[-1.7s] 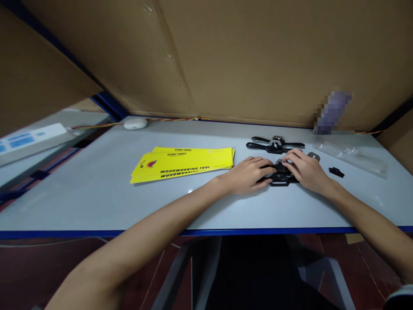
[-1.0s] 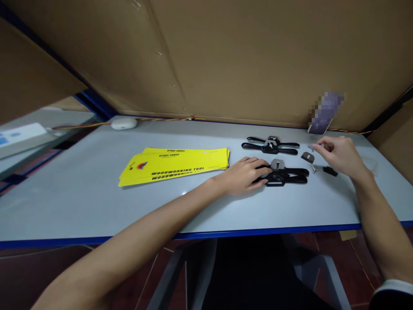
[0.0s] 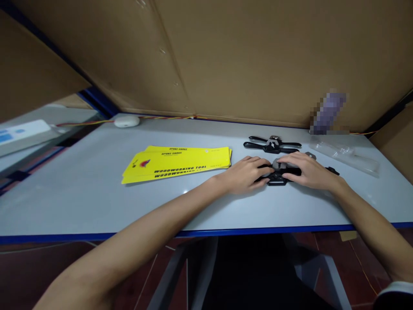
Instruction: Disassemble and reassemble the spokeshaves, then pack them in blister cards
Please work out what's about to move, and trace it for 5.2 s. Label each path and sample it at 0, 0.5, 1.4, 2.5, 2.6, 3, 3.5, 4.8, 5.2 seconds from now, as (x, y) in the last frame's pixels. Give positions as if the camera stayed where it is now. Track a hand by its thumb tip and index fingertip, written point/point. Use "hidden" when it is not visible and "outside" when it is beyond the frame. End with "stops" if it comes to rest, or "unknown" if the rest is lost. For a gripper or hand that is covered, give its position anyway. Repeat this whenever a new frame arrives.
slotted steel blade: (277, 164) (279, 161) (310, 156) stops
black cap iron: (280, 170) (281, 166) (313, 151) (336, 166) (335, 167) (333, 169) stops
left hand: (267, 179)/(273, 173) (266, 179)/(276, 177) (257, 175)/(280, 175) (270, 182)/(278, 176) (270, 182)/(278, 176) (271, 183)/(278, 176) (271, 183)/(278, 174) (266, 177)/(266, 160) (266, 177)/(266, 161)
right hand: (283, 174)/(275, 165) (282, 166)/(275, 161) (316, 149)/(308, 147) (329, 155)/(335, 162) unknown

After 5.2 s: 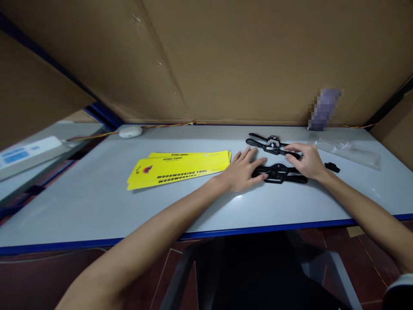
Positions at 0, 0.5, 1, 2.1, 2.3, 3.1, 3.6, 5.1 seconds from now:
black spokeshave: (272, 149) (276, 156) (279, 163) (276, 167) stops
slotted steel blade: (274, 143) (276, 151) (278, 156) (278, 162) (277, 161) (277, 161) stops
black cap iron: (273, 147) (276, 155) (279, 161) stops
small silver thumbscrew: (273, 146) (277, 153) (280, 160) hidden hidden (280, 163) hidden (278, 161)
left hand: (266, 176)/(266, 160) (267, 176)/(266, 155) (266, 174)/(268, 168) (267, 179)/(278, 174) (268, 179)/(277, 173) (269, 182)/(274, 178) (269, 181)/(269, 178) (269, 182)/(272, 168)
right hand: (286, 155)/(280, 151) (296, 161)/(284, 160) (289, 160)/(282, 155) (283, 165)/(283, 170) (282, 161)/(279, 167) (282, 162)/(277, 162) (282, 162)/(275, 164) (279, 163)/(276, 160)

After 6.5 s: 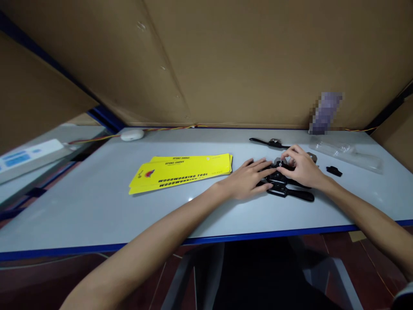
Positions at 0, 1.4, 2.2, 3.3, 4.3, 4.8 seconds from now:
slotted steel blade: (279, 162) (279, 162) (279, 162) (294, 152) (310, 153) (309, 157)
black cap iron: (279, 167) (279, 167) (279, 167) (297, 147) (314, 150) (311, 153)
small silver thumbscrew: (281, 164) hidden (318, 158) hidden hidden hidden
right hand: (279, 166)/(280, 161) (282, 168)/(277, 171) (318, 158)/(321, 161) (298, 150)/(293, 145) (314, 152)/(307, 148) (315, 153)/(307, 151)

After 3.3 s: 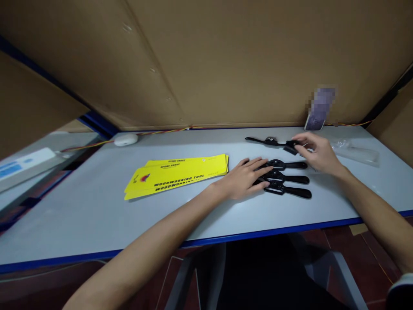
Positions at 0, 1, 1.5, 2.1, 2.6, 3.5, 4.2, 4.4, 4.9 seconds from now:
slotted steel blade: (290, 150) (306, 150) stops
black cap iron: (292, 144) (310, 147) (307, 150) (329, 162) stops
right hand: (294, 147)/(289, 143) (311, 149)/(304, 145) (311, 150)/(304, 148) (327, 161)/(325, 162) (325, 165)/(329, 165) (323, 160)/(323, 159) (306, 156)/(302, 152) (303, 153)/(300, 148) (288, 152)/(281, 146)

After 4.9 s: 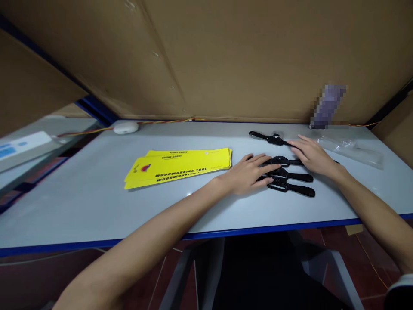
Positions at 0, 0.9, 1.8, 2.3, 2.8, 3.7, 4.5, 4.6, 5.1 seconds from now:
black spokeshave: (276, 139) (276, 141) (282, 148) (281, 156) stops
small silver thumbscrew: (276, 136) (278, 139) (283, 145) (282, 154) stops
left hand: (273, 180)/(280, 166) (272, 179)/(280, 170) (270, 179)/(281, 165) (271, 179)/(275, 159) stops
right hand: (293, 149)/(285, 144) (289, 156)/(278, 153) (295, 157)/(283, 148) (297, 162)/(284, 157) (286, 156)/(275, 154) (288, 156)/(280, 156) (285, 157)/(277, 160) (287, 156)/(279, 162) (288, 156)/(286, 162)

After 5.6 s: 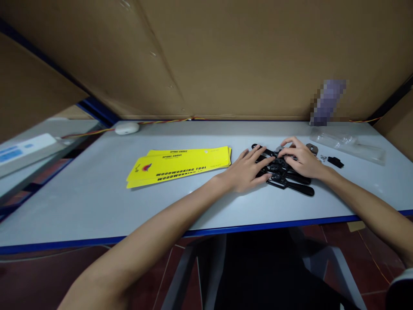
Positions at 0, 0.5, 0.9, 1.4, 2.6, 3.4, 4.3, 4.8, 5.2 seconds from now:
small silver thumbscrew: (281, 152) (281, 152) (281, 153) (281, 153) (281, 154) hidden (281, 154) (295, 146) (307, 139)
right hand: (285, 156)/(279, 159) (287, 155)/(285, 161) (288, 151)/(280, 154) (285, 155)/(282, 160) (286, 153)/(284, 155) (284, 160)/(282, 161) (284, 155)/(277, 153) (284, 154)/(277, 156) (308, 139)/(303, 139)

